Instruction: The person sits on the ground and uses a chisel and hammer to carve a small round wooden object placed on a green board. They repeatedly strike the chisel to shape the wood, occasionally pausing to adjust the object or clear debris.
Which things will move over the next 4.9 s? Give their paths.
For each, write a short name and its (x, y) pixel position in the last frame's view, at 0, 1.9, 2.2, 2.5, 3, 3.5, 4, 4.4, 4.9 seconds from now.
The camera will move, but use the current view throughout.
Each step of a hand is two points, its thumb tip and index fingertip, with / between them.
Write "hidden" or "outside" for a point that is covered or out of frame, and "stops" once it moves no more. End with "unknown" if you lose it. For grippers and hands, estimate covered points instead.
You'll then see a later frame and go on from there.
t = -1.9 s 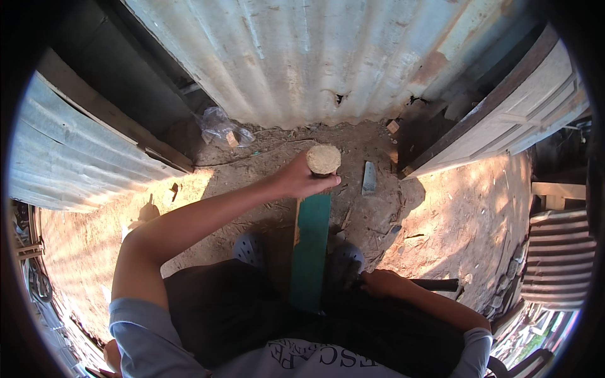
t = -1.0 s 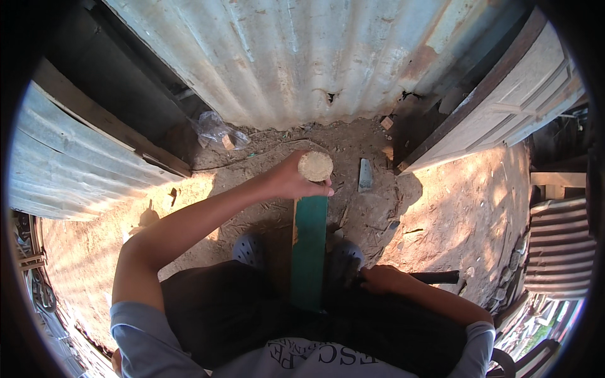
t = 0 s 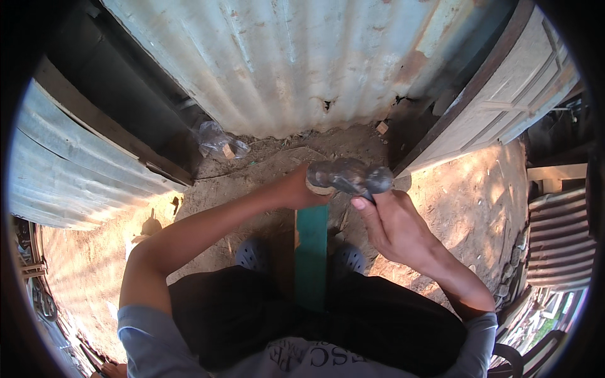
chisel with round wooden handle: (318, 187) (322, 187) (320, 192) (316, 198) (277, 210) (313, 253) (321, 258) (318, 252) (319, 264)
ball-peen hammer with black handle: (367, 197) (426, 199) (397, 204) (377, 198) (361, 251) (370, 246) stops
flat blue-gray sanding piece: (363, 179) (363, 179) (363, 179) (363, 179) (363, 179) (363, 179) (367, 175) (319, 190) (303, 199)
left hand: (330, 200)/(336, 184) (327, 205)/(333, 192) (326, 207)/(332, 193) (326, 210)/(332, 194) (303, 222)/(305, 215) (319, 264)/(322, 253) (323, 272)/(326, 264) (318, 263)/(328, 248) (320, 266)/(330, 256)
right hand: (358, 202)/(363, 186) (391, 203)/(389, 195) (375, 203)/(379, 194) (361, 201)/(365, 193) (355, 256)/(359, 253) (366, 208)/(366, 200) (367, 196)/(367, 194) (321, 200)/(322, 194) (302, 211)/(306, 201)

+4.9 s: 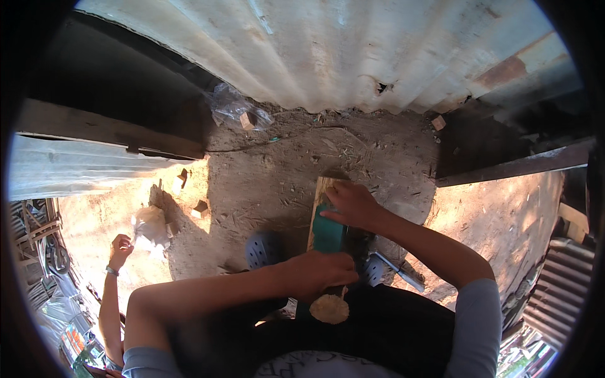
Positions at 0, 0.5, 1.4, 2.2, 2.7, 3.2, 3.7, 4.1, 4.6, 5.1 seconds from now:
flat blue-gray sanding piece: (331, 200) (333, 197) (363, 204) hidden hidden hidden hidden hidden hidden hidden
left hand: (334, 291)/(347, 284) (325, 296)/(345, 287) (329, 294)/(341, 289) (323, 302)/(342, 293) (328, 304)/(338, 295) (324, 296)/(342, 288) stops
right hand: (327, 208)/(334, 197) (336, 207)/(336, 198) (356, 186)/(358, 181) (325, 213)/(321, 207) (328, 186)/(326, 179) (334, 163)/(333, 157) (325, 169)/(325, 164) (316, 170)/(317, 166) (313, 194)/(312, 188) (333, 203)/(330, 197)

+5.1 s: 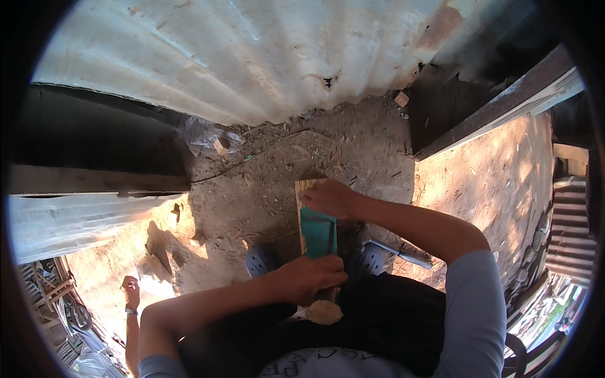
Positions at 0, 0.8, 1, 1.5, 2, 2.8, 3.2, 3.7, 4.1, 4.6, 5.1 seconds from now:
right hand: (316, 204)/(311, 199) (320, 219)/(314, 213) (337, 157)/(334, 152) (328, 196)/(322, 189) (307, 209)/(302, 203) (303, 205)/(299, 201) (304, 200)/(302, 195) (299, 203)/(301, 199) (293, 212)/(296, 209) (300, 198)/(299, 194) (373, 176)/(380, 172)

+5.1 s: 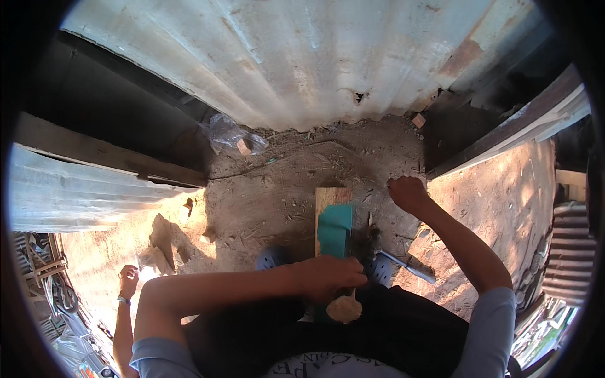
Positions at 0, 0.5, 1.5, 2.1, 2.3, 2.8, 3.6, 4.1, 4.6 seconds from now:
chisel with round wooden handle: (345, 291) (334, 223) (349, 190) (351, 190) (356, 195) (355, 190) (350, 184) (360, 187) (363, 190)
ball-peen hammer with black handle: (402, 265) (399, 261) (414, 249) (466, 255) (439, 270) (454, 269) (452, 271) (469, 287) (491, 278)
left hand: (342, 297)/(356, 285) (353, 243)/(354, 233) (359, 209)/(356, 203) (361, 206)/(357, 202) (364, 208)/(360, 204) (363, 210)/(362, 204) (359, 209)/(353, 201) (368, 206)/(364, 201) (370, 209)/(368, 205)
right hand: (387, 191)/(394, 188) (395, 265)/(400, 253) (408, 253)/(414, 252) (442, 249)/(448, 243) (429, 262)/(438, 251) (435, 259)/(446, 249) (433, 256)/(443, 250) (442, 265)/(455, 262) (452, 259)/(457, 253)

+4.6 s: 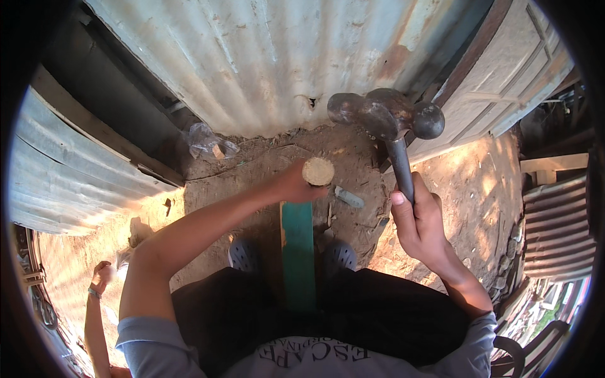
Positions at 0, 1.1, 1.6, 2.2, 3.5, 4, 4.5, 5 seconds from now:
chisel with round wooden handle: (317, 173) (310, 174) (322, 176) (320, 174) (322, 178) (313, 238) (316, 253) (319, 256)
ball-peen hammer with black handle: (402, 170) (377, 179) (381, 178) (391, 177) (394, 183) (388, 245) (390, 273) (393, 278)
left hand: (324, 189)/(322, 186) (316, 188)/(313, 185) (328, 192)/(326, 186) (326, 193)/(324, 188) (331, 200)/(330, 191) (322, 242)/(321, 229) (328, 264)/(321, 242) (330, 264)/(321, 243)
right hand: (387, 196)/(393, 196) (377, 202)/(386, 201) (382, 202)/(393, 202) (385, 201)/(395, 201) (385, 204)/(395, 204) (373, 253)/(383, 248) (351, 311)/(361, 299) (344, 319)/(359, 310)

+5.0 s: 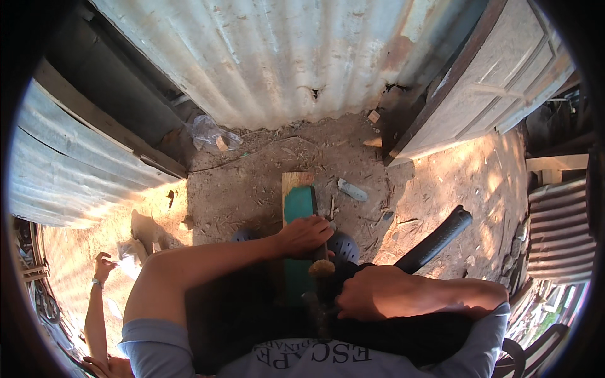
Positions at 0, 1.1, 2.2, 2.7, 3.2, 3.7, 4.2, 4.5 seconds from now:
chisel with round wooden handle: (320, 248) (316, 247) (308, 221) (312, 241) (311, 243) (311, 243) (313, 244) (316, 246)
ball-peen hammer with black handle: (395, 271) (379, 272) (374, 266) (377, 269) (377, 272) (379, 271) (379, 273) (382, 277)
left hand: (331, 256)/(323, 235) (322, 261)/(320, 241) (315, 240)/(316, 228) (316, 252)/(319, 244) (313, 252)/(318, 247) stops
right hand: (343, 313)/(359, 304) (343, 313)/(348, 304) (343, 300)/(343, 298) (341, 307)/(347, 301) (339, 313)/(344, 308) (342, 305)/(345, 303) (340, 308)/(344, 307) (337, 313)/(341, 310)

